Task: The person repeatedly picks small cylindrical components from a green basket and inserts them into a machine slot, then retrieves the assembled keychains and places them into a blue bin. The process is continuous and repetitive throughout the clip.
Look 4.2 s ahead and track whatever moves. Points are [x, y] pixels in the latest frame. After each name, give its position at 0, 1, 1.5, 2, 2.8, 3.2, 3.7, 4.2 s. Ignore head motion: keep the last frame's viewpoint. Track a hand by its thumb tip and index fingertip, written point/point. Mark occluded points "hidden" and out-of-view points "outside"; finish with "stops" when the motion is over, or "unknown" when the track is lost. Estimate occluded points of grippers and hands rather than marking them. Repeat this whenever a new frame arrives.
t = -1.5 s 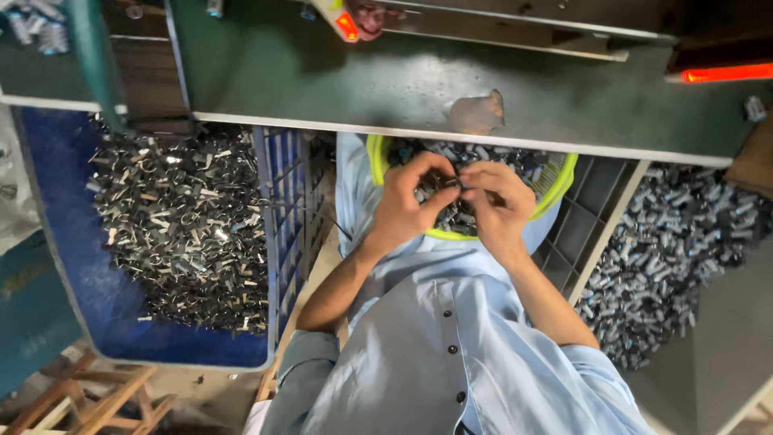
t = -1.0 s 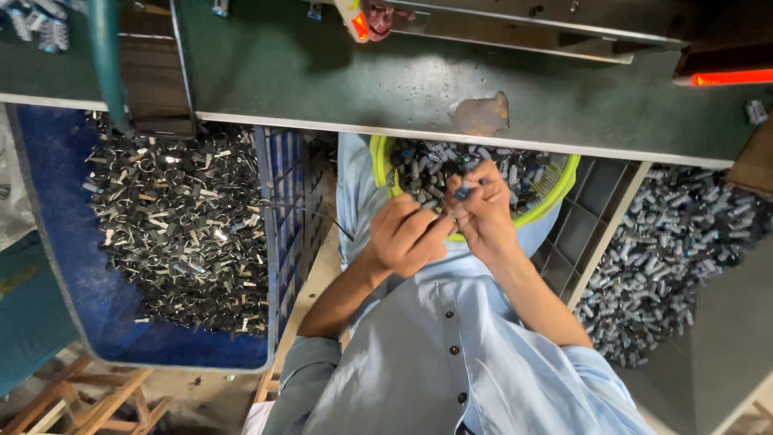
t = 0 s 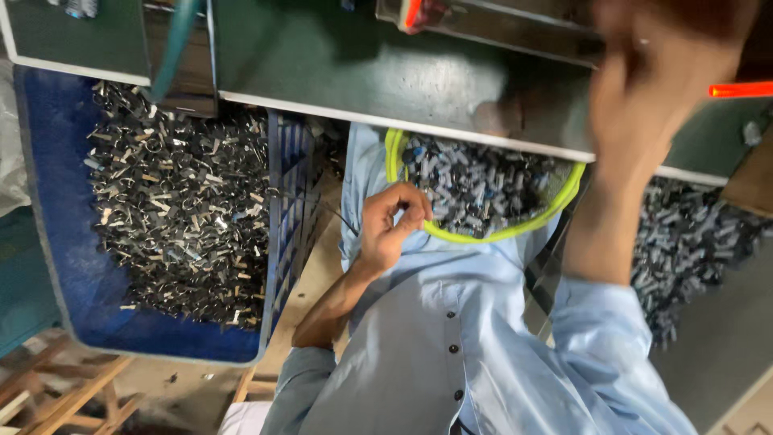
bunch of thin black and silver metal clips: [437, 208] [438, 216] hidden hidden hidden [475, 208] [431, 218] hidden
left hand: [420, 211]/[419, 215] [416, 220]/[432, 215] [431, 209]/[427, 193] [469, 170]/[466, 169] [466, 198]/[465, 184] [464, 211]/[467, 203] [423, 205]/[433, 214] [424, 208]/[432, 215]
right hand: [623, 58]/[627, 34] [459, 198]/[474, 181] unknown

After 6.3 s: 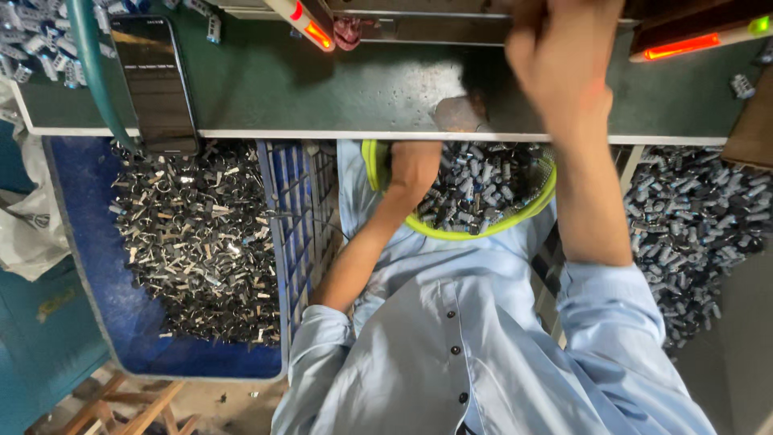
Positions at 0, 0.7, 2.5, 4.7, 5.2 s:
left hand: [434, 133]/[435, 133] [430, 199]/[438, 183] [464, 219]/[455, 217] [470, 146]/[479, 131] [454, 186]/[459, 172]
right hand: [538, 45]/[518, 31] [459, 192]/[465, 179] [545, 3]/outside unknown

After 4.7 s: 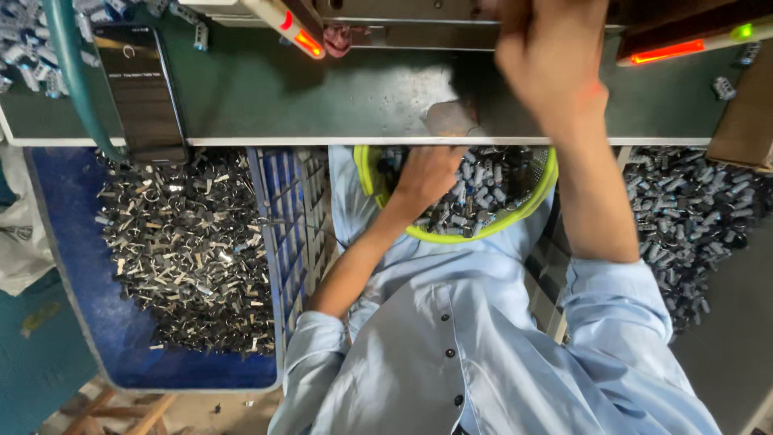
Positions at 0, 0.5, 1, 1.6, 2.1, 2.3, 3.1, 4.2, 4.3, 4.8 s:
small grey-blue cylindrical component: hidden hidden [468, 183] [518, 50] hidden hidden hidden hidden hidden hidden
bunch of thin black and silver metal clips: hidden hidden [448, 199] [411, 230] [405, 230] [403, 230] [392, 230] hidden hidden hidden
left hand: [460, 149]/[469, 134] [445, 189]/[450, 175] [445, 209]/[442, 200] [408, 213]/[415, 227] [408, 212]/[413, 220] [399, 213]/[401, 215] [381, 233]/[384, 225] [405, 209]/[407, 204] [410, 207]/[412, 203] [413, 219]/[413, 215]

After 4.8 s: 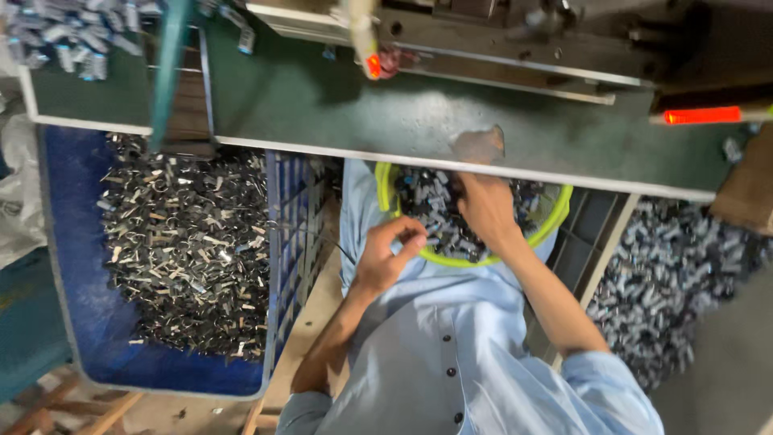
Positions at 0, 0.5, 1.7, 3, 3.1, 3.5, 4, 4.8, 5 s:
small grey-blue cylindrical component: hidden hidden hidden [471, 207] [495, 195] [547, 1] hidden hidden hidden
small grey-blue cylindrical component: hidden hidden hidden hidden hidden hidden hidden [414, 199] [431, 189]
bunch of thin black and silver metal clips: hidden [443, 220] hidden hidden [242, 333] hidden hidden hidden hidden
left hand: [422, 239]/[422, 235] [458, 222]/[451, 209] [387, 246]/[413, 247] [406, 264]/[416, 256] [362, 268]/[399, 263] [455, 188]/[453, 178] [458, 175]/[462, 157] [389, 199]/[389, 193] [378, 194]/[374, 187]
right hand: [465, 198]/[458, 175] [477, 212]/[485, 200] [564, 17]/[564, 21] [467, 208]/[485, 205] [495, 186]/[512, 186] [564, 7]/outside [494, 64]/[486, 18] [427, 215]/[442, 208] [437, 190]/[442, 187]

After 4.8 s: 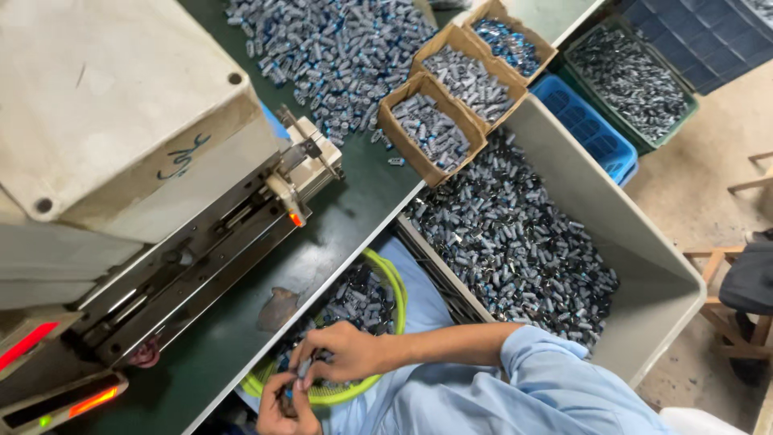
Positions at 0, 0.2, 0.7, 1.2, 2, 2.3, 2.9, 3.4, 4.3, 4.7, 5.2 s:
small grey-blue cylindrical component: [303, 367] [291, 357] hidden hidden hidden hidden hidden hidden hidden hidden hidden
small grey-blue cylindrical component: hidden hidden hidden hidden [327, 350] [316, 286] [327, 330] [195, 218] [205, 226] [205, 226] hidden
left hand: [299, 383]/[296, 378] [293, 387]/[286, 386] [292, 376]/[288, 375] [289, 397]/[295, 392] [295, 420]/[286, 419] outside [87, 416]/outside [86, 421]/outside [87, 421]/outside [85, 429]/outside [195, 408]/[199, 422]
right hand: [308, 374]/[310, 359] [297, 351]/[296, 347] [193, 265]/[160, 254] [282, 360]/[263, 352] [326, 341]/[326, 327] [315, 291]/[318, 273] [324, 335]/[330, 314] [207, 212]/[203, 214] [234, 247]/[224, 217] [351, 370]/[320, 366] [361, 339]/[336, 338]

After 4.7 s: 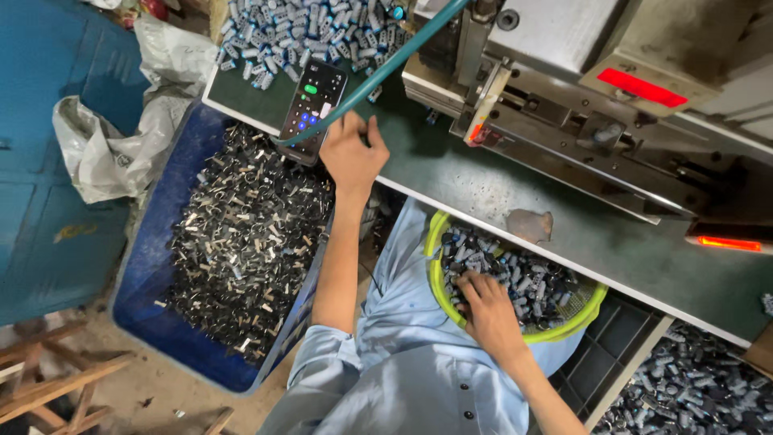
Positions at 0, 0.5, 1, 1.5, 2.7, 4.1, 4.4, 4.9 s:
small grey-blue cylindrical component: hidden hidden [504, 280] [505, 278] [608, 130] hidden hidden hidden
small grey-blue cylindrical component: hidden hidden hidden hidden hidden [570, 247] [618, 114] hidden
left hand: [375, 116]/[362, 125] [413, 194]/[404, 202] [495, 283]/[490, 272] [493, 285]/[491, 275] [480, 270]/[480, 280] [374, 238]/[374, 229] [457, 259]/[458, 251] [461, 293]/[469, 289]
right hand: [461, 308]/[458, 278] [490, 307]/[485, 283] [513, 276]/[506, 272] [506, 279]/[519, 280] [629, 148]/[615, 139] [571, 243]/[595, 255] [635, 138]/[633, 130] [595, 203]/[586, 193]

